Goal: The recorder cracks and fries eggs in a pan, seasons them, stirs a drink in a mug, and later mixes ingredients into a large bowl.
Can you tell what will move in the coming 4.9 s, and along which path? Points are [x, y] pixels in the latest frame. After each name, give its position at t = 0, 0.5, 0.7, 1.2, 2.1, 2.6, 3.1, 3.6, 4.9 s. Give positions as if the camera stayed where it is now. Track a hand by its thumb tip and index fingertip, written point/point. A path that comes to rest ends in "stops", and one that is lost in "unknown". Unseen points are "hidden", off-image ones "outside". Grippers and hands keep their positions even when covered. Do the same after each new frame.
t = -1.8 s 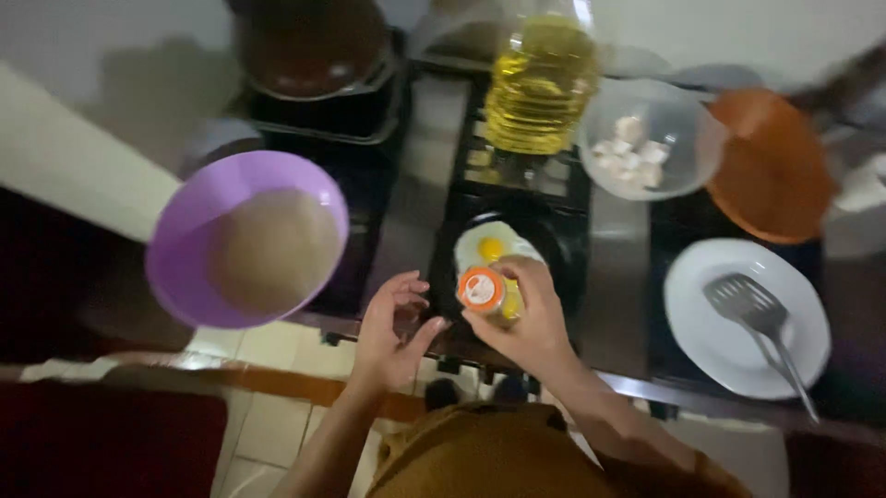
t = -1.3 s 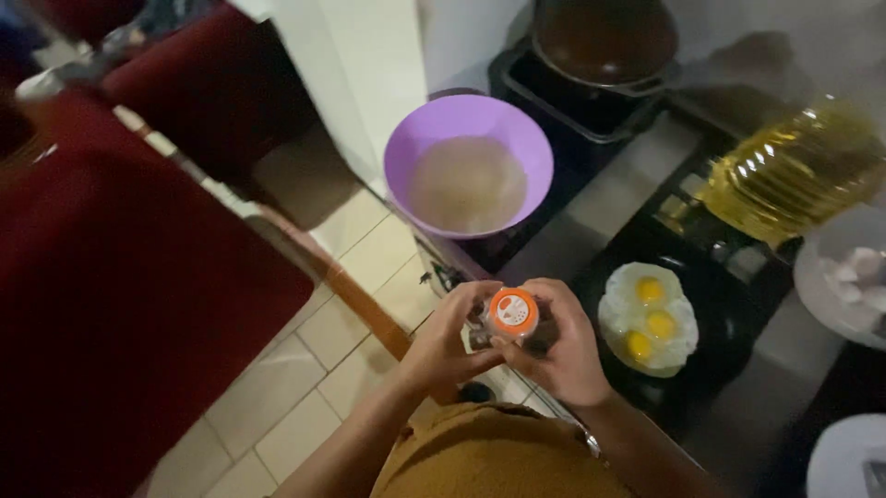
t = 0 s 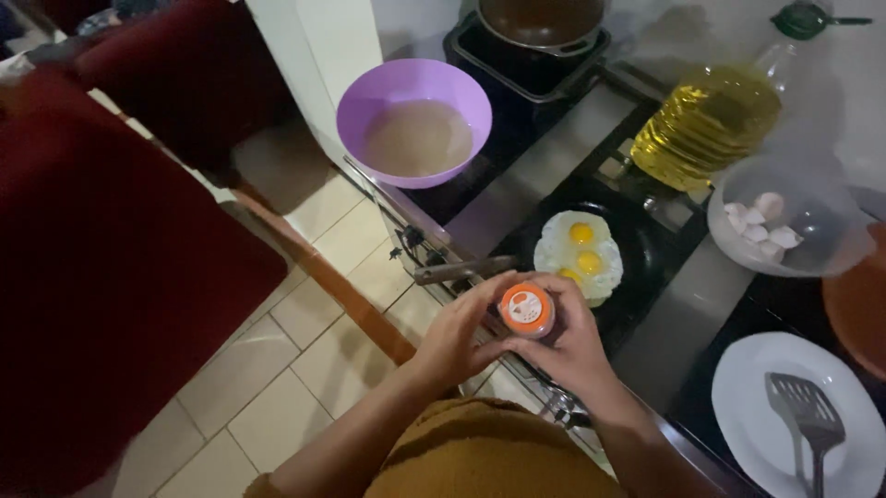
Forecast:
salt shaker with orange cap: [527, 311] [650, 244] [659, 239] [656, 250] [652, 229] [643, 200] [621, 206] [643, 253] [645, 250]
left hand: [519, 349]/[509, 277] [478, 297]/[478, 250] [462, 291]/[458, 248] [463, 280]/[469, 257] [481, 269]/[487, 241] [492, 260]/[487, 235] [487, 268]/[490, 233] [491, 278]/[494, 236] [490, 280]/[497, 238]
right hand: [508, 341]/[528, 287] [624, 261]/[655, 226] [656, 257]/[674, 218] [664, 267]/[654, 238] [664, 242]/[659, 209] [655, 212]/[650, 180] [643, 211]/[637, 180] [658, 263]/[648, 235] [657, 259]/[652, 227]

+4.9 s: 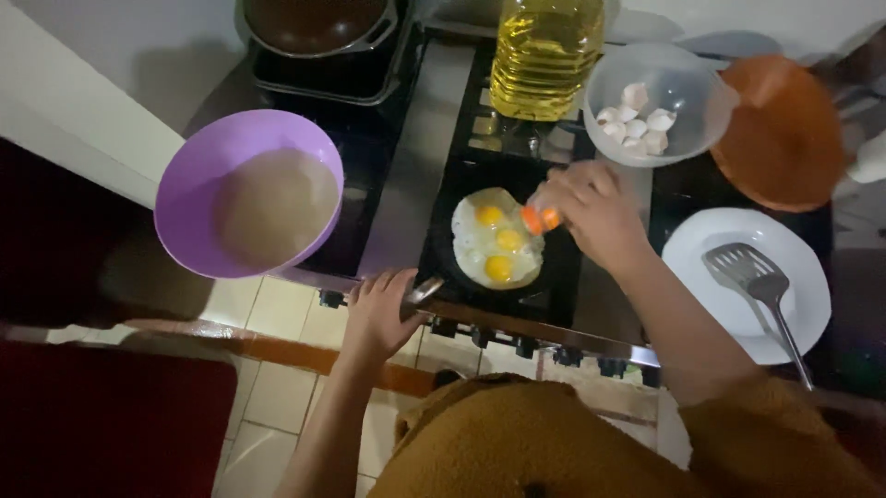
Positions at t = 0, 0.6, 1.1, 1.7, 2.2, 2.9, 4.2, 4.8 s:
salt shaker with orange cap: [551, 216] [632, 218] outside outside outside outside hidden hidden
left hand: [426, 314]/[410, 269] [464, 312]/[455, 264] [534, 303]/[542, 276] [568, 304]/[573, 283] [599, 273]/[610, 288] [717, 476]/outside outside outside
right hand: [565, 215]/[546, 190] [607, 238]/[625, 201] outside [864, 300]/outside [872, 414]/[818, 357] outside outside outside

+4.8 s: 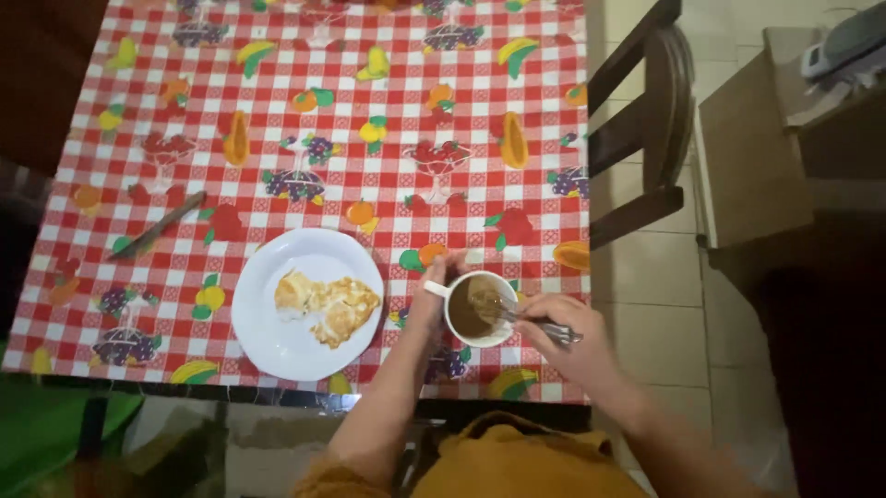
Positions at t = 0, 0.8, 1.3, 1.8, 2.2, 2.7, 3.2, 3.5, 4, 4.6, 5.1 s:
white patterned mug: [480, 308] [529, 334] [551, 335] [564, 327] [568, 333] [555, 324] [554, 319] [558, 312] [558, 309] [568, 322] [566, 325]
small metal whisk: [523, 318] [607, 405] [629, 388] [632, 383] [656, 392] [616, 379] [631, 368] [622, 365] [614, 373] [609, 394] [600, 408]
left hand: [446, 253]/[463, 250] [456, 271]/[508, 281] [477, 275]/[522, 282] [499, 269]/[535, 274] [513, 268]/[550, 278] [499, 271]/[532, 276] [501, 266]/[533, 272] [510, 262]/[540, 270] [505, 260]/[539, 268] [516, 265]/[543, 267] [511, 265]/[537, 269]
right hand: [516, 324]/[522, 312] [593, 399]/[599, 397] [612, 404]/[624, 399] [619, 404]/[629, 395] [621, 396]/[629, 392] [597, 399]/[603, 391] [612, 389]/[618, 385] [602, 386]/[611, 384] [594, 391]/[604, 384] [603, 403]/[610, 406] [590, 419]/[603, 414]

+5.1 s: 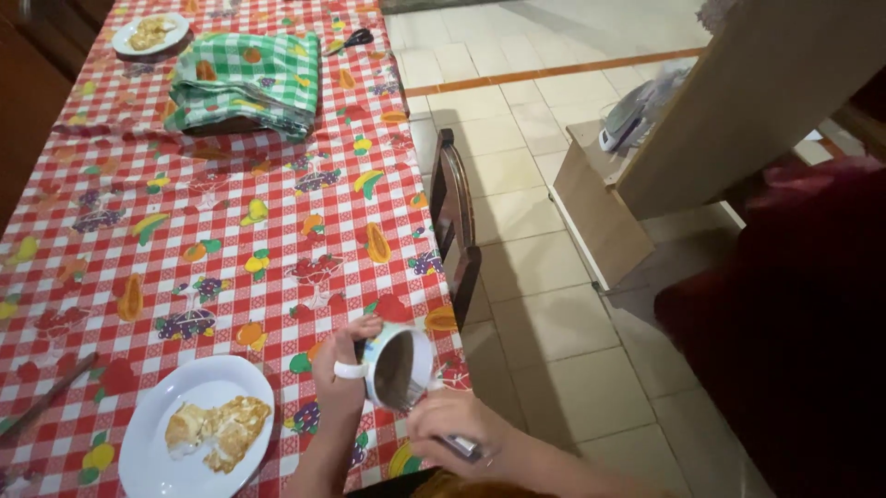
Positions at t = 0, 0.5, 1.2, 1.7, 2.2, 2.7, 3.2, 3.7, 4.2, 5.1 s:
white patterned mug: [396, 365] [390, 364] [398, 351] [399, 357] [472, 350] [637, 308] [657, 242] [611, 116] [577, 51] outside
small metal whisk: [435, 426] [436, 421] [434, 423] [444, 415] [523, 413] [709, 339] [722, 262] [669, 124] [625, 73] outside
left hand: [338, 328]/[372, 328] [328, 326]/[365, 325] [338, 322]/[373, 324] [341, 324]/[376, 328] [417, 307]/[450, 314] [589, 274]/[607, 283] [617, 202]/[633, 217] [573, 80]/[594, 95] [545, 20]/[563, 38] outside
right hand: [422, 435]/[428, 427] [423, 432]/[431, 427] [406, 437]/[413, 429] [421, 418]/[427, 419] [494, 413]/[505, 413] [701, 350]/[700, 360] [701, 269]/[694, 269] [653, 123]/[648, 131] [609, 65]/[604, 71] outside

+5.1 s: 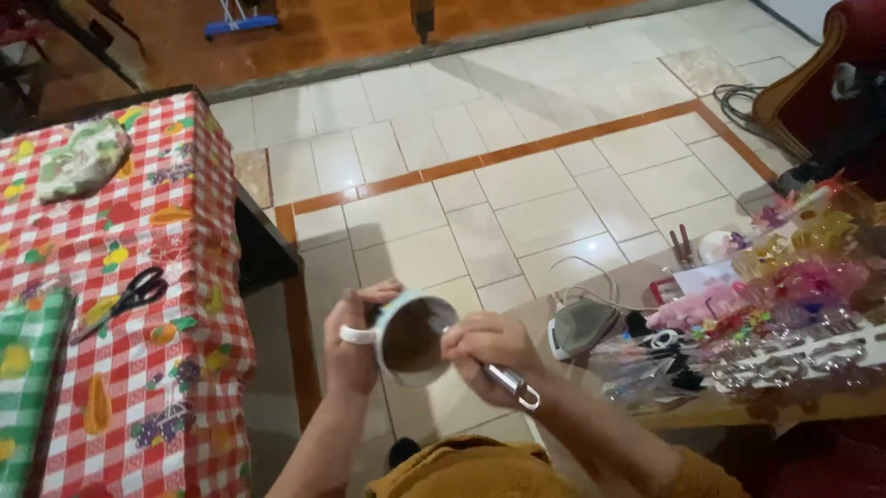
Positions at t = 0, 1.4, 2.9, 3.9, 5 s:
white patterned mug: [414, 336] [389, 304] [402, 309] [386, 297] [388, 302]
small metal whisk: [482, 364] [454, 326] [461, 301] [458, 327] [442, 326]
left hand: [337, 289]/[381, 297] [324, 260]/[363, 269] [340, 257]/[376, 269] [320, 254]/[361, 262] [327, 261]/[363, 270]
right hand: [447, 380]/[454, 377] [421, 328]/[433, 343] [437, 307]/[448, 327] [435, 317]/[443, 336] [409, 334]/[422, 341]

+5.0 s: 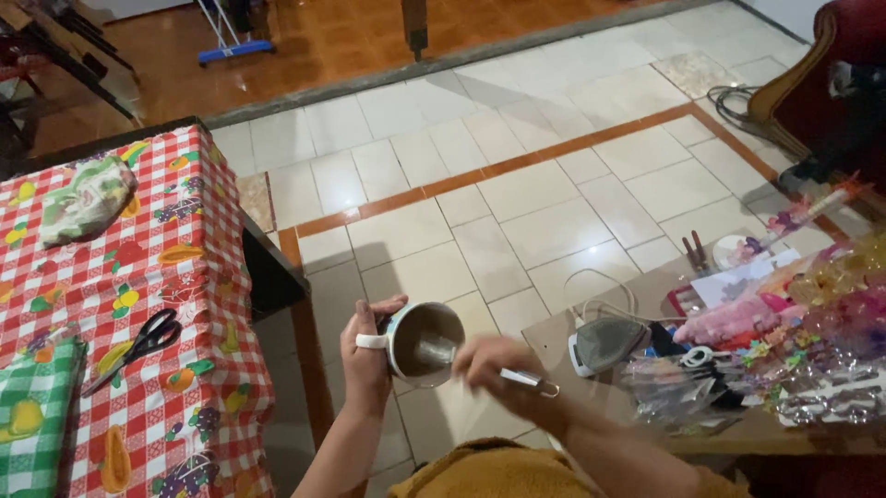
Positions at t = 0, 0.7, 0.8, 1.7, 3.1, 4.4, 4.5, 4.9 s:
small metal whisk: [490, 369] [485, 379] [481, 371] [486, 371] [481, 381] [475, 379] [468, 405] [481, 366]
right hand: [456, 380]/[470, 387] [453, 387]/[468, 392] [453, 382]/[470, 389] [451, 384]/[463, 390] [447, 390]/[462, 390] [453, 385]/[460, 395] [448, 406]/[459, 413] [446, 385]/[461, 390]

